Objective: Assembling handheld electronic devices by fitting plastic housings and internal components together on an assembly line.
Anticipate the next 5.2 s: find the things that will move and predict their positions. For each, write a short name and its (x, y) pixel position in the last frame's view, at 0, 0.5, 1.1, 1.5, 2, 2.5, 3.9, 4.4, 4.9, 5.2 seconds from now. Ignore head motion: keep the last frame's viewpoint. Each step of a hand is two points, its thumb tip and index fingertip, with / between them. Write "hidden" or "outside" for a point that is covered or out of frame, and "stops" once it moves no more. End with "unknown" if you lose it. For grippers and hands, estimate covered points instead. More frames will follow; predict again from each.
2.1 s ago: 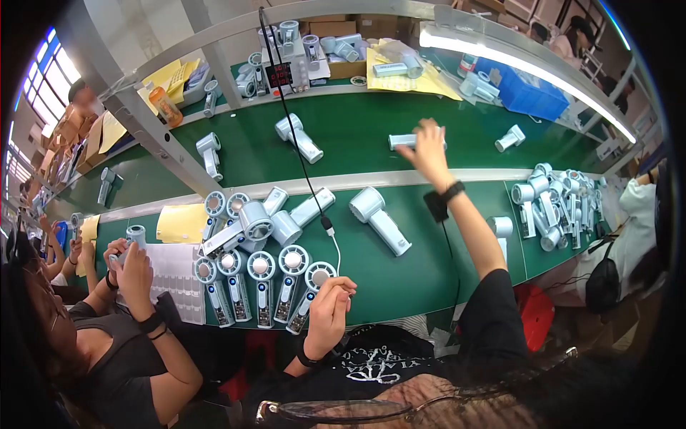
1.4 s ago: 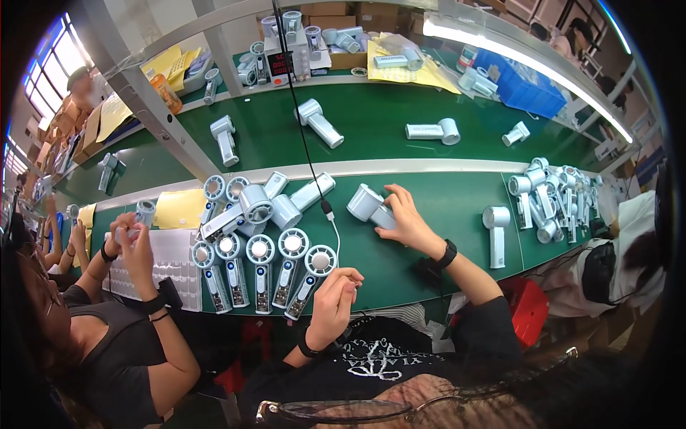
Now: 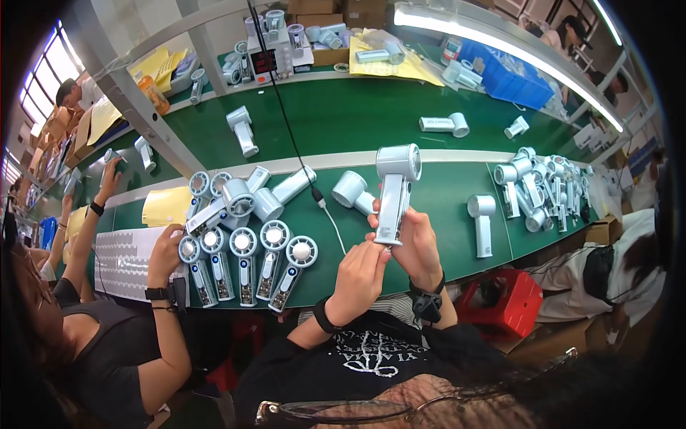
light blue handheld fan: (394, 190) (396, 198) (398, 196) (385, 195) (398, 201) (398, 232) (530, 227) (510, 176) (431, 111) (420, 100)
white charging cable with black lead: (336, 228) (323, 228) (324, 227) (323, 227) (325, 225) (324, 228) (314, 224) stops
left hand: (388, 255)/(384, 254) (372, 253)/(369, 254) (366, 253)/(364, 260) (363, 257)/(362, 263) (362, 259)/(361, 258) (351, 277)/(348, 281) (320, 259)/(328, 266) (331, 258)/(338, 264) (329, 252)/(338, 261) (328, 255)/(333, 263)
right hand: (409, 208)/(380, 200) (375, 226)/(377, 201) (379, 227)/(374, 203) (389, 224)/(375, 203) (366, 243)/(382, 211) (404, 255)/(432, 190) (571, 273)/(583, 202) (498, 177)/(463, 149) (445, 114)/(455, 112) (404, 111)/(416, 98)

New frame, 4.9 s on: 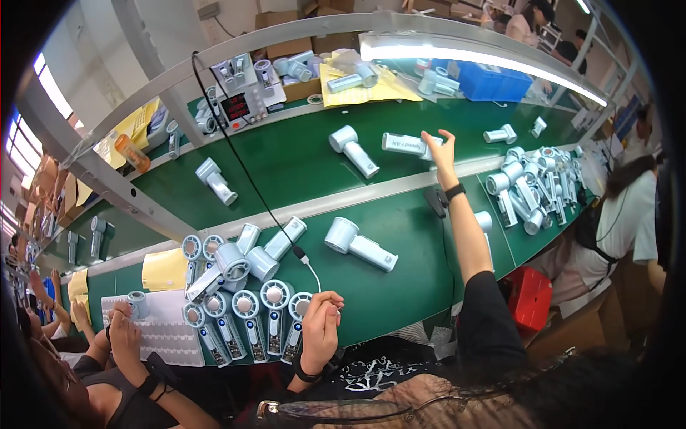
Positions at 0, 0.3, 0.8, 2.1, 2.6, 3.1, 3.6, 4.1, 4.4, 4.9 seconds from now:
light blue handheld fan: (414, 145) (401, 139) (501, 164) stops
light blue handheld fan: (353, 150) (353, 150) (358, 155) (388, 253) (378, 258) (307, 272) (329, 279) (413, 333) (481, 259) (481, 265)
light blue handheld fan: (215, 180) (215, 180) (215, 180) (215, 180) (215, 180) (291, 157) (379, 209) (383, 223) stops
white charging cable with black lead: (315, 276) (312, 278) (314, 280) (323, 286) (316, 278) (311, 277) (305, 276) (316, 296) (318, 286) (319, 287)
left hand: (330, 304)/(340, 309) (330, 307)/(336, 312) (334, 312)/(341, 322) (377, 302)/(374, 303) (356, 297)/(355, 292) (306, 316)/(315, 318) (311, 321)/(323, 330) (358, 336)/(353, 344) (348, 326)/(346, 337) (349, 324)/(351, 329)
right hand: (427, 132)/(437, 127) (385, 136)/(396, 120) (363, 173)/(373, 161) (379, 273)/(374, 232) (360, 282)/(367, 237) (306, 178)/(294, 166) (390, 247)/(383, 225) (431, 335)/(461, 301) (495, 275)/(548, 227) (480, 262)/(497, 203)

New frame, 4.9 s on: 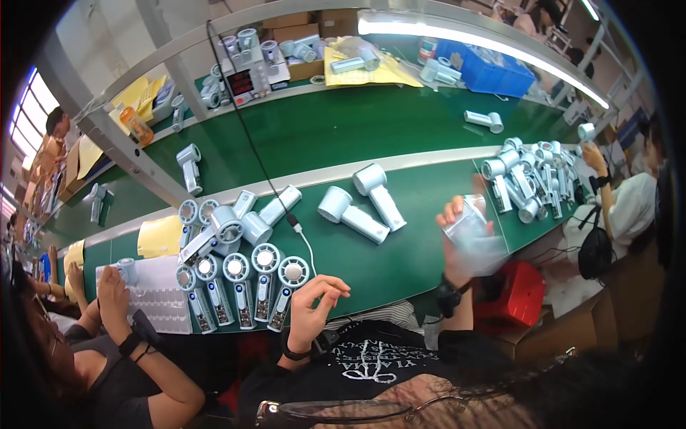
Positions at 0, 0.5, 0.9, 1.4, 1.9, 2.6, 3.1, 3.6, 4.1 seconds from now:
light blue handheld fan: (472, 234) (413, 135) (392, 122) (448, 126) stops
light blue handheld fan: (190, 167) (190, 167) (190, 167) (190, 167) (229, 154) (392, 193) (405, 211) (421, 214) (408, 236)
white charging cable with black lead: (310, 251) (311, 253) (306, 250) (305, 252) (304, 260) (319, 254) (337, 245) (333, 242) (331, 241)
left hand: (337, 291)/(340, 297) (341, 292)/(347, 295) (335, 288)/(343, 288) (334, 296)/(337, 305) (307, 303)/(313, 311) (374, 272)/(377, 276) (389, 263)/(388, 264) (378, 265)/(377, 267) (369, 280)/(369, 281)
right hand: (471, 232)/(490, 178) (434, 125)/(433, 120) (396, 118)/(417, 105) (325, 160)/(320, 140) (237, 170)/(247, 149) (401, 210)/(382, 192) (395, 226)/(382, 207) (376, 245)/(386, 219) (392, 274)/(414, 225)

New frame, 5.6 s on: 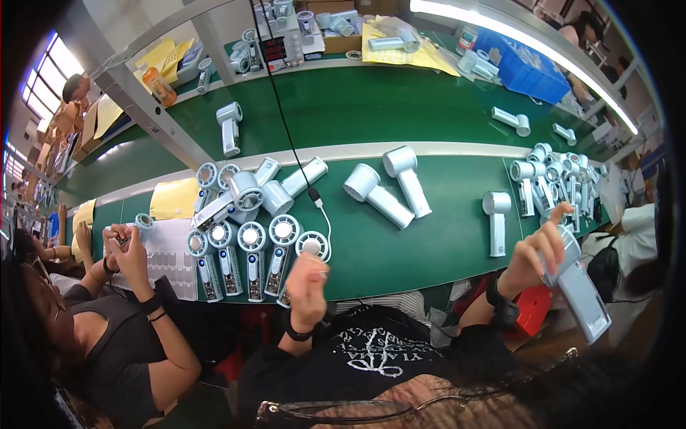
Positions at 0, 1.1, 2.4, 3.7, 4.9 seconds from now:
light blue handheld fan: (573, 281) (432, 123) (504, 109) stops
light blue handheld fan: (229, 127) (229, 127) (368, 143) (432, 228) (424, 263)
white charging cable with black lead: (328, 227) (323, 225) (321, 229) (338, 241) (333, 240)
left hand: (318, 267)/(324, 275) (329, 258)/(334, 269) (335, 265)/(339, 275) (391, 269)/(388, 270) (370, 292)/(367, 293)
right hand: (582, 268)/(567, 216) (449, 102)/(441, 100) (384, 176)/(382, 145) (400, 246)/(409, 222) (423, 283)/(444, 225)

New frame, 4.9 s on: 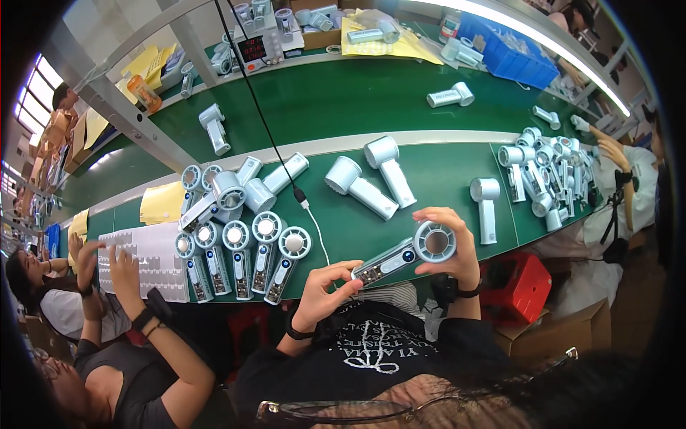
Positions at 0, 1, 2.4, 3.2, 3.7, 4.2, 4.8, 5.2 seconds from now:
light blue handheld fan: (408, 253) (507, 226) (383, 100) (412, 95) stops
light blue handheld fan: (214, 127) (214, 127) (214, 127) (303, 96) (414, 174) (432, 202) (415, 215) (408, 219)
white charging cable with black lead: (319, 233) (314, 220) (314, 221) (310, 222) (314, 229) (327, 237) (313, 238) (312, 235)
left hand: (358, 284)/(356, 286) (324, 255)/(331, 266) (314, 252)/(322, 263) (313, 258)/(323, 267) (339, 262)/(347, 270) (373, 273)/(375, 271) (373, 261)/(372, 259) (369, 269)/(367, 267)
right hand: (412, 274)/(430, 213) (534, 264)/(554, 210) (384, 90)/(400, 76) (338, 120)/(339, 93) (417, 196)/(402, 176) (434, 223)/(409, 197) (407, 234)/(396, 210) (381, 251)/(391, 220)

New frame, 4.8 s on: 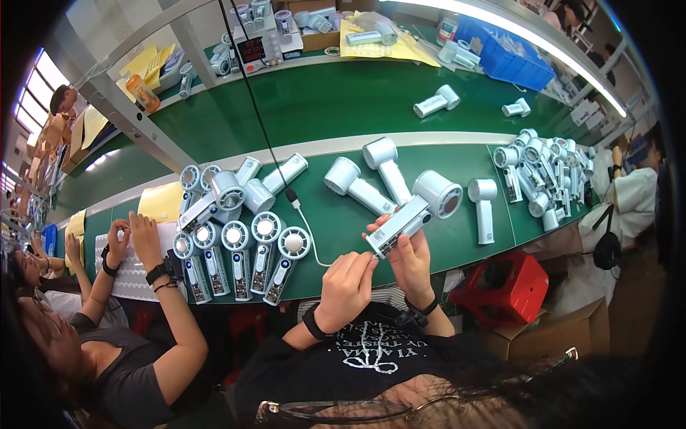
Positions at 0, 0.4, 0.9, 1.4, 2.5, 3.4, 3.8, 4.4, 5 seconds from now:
light blue handheld fan: (387, 168) (387, 168) (387, 168) (387, 168) (387, 168) (387, 168) (387, 168) (386, 173) (429, 191)
light blue handheld fan: (415, 212) (408, 216) (405, 229) (401, 260) (553, 287) (499, 152) (382, 101) (405, 96) (405, 96)
white charging cable with black lead: (312, 238) (311, 235) (311, 231) (311, 232) (309, 222) (313, 226) (310, 223) (312, 226) (322, 237)
left hand: (373, 260)/(371, 258) (368, 269)/(366, 266) (359, 270)/(354, 270) (350, 277)/(346, 283) (326, 258)/(331, 264) (339, 251)/(345, 258) (326, 252)/(333, 257) (336, 262)/(342, 268) (370, 268)/(371, 268)
right hand: (406, 233)/(395, 210) (380, 250)/(390, 220) (371, 274)/(380, 227) (402, 276)/(425, 217) (580, 296)/(605, 248) (488, 139)/(459, 118) (388, 88)/(411, 86) (386, 185)/(397, 170) (424, 215)/(407, 190)

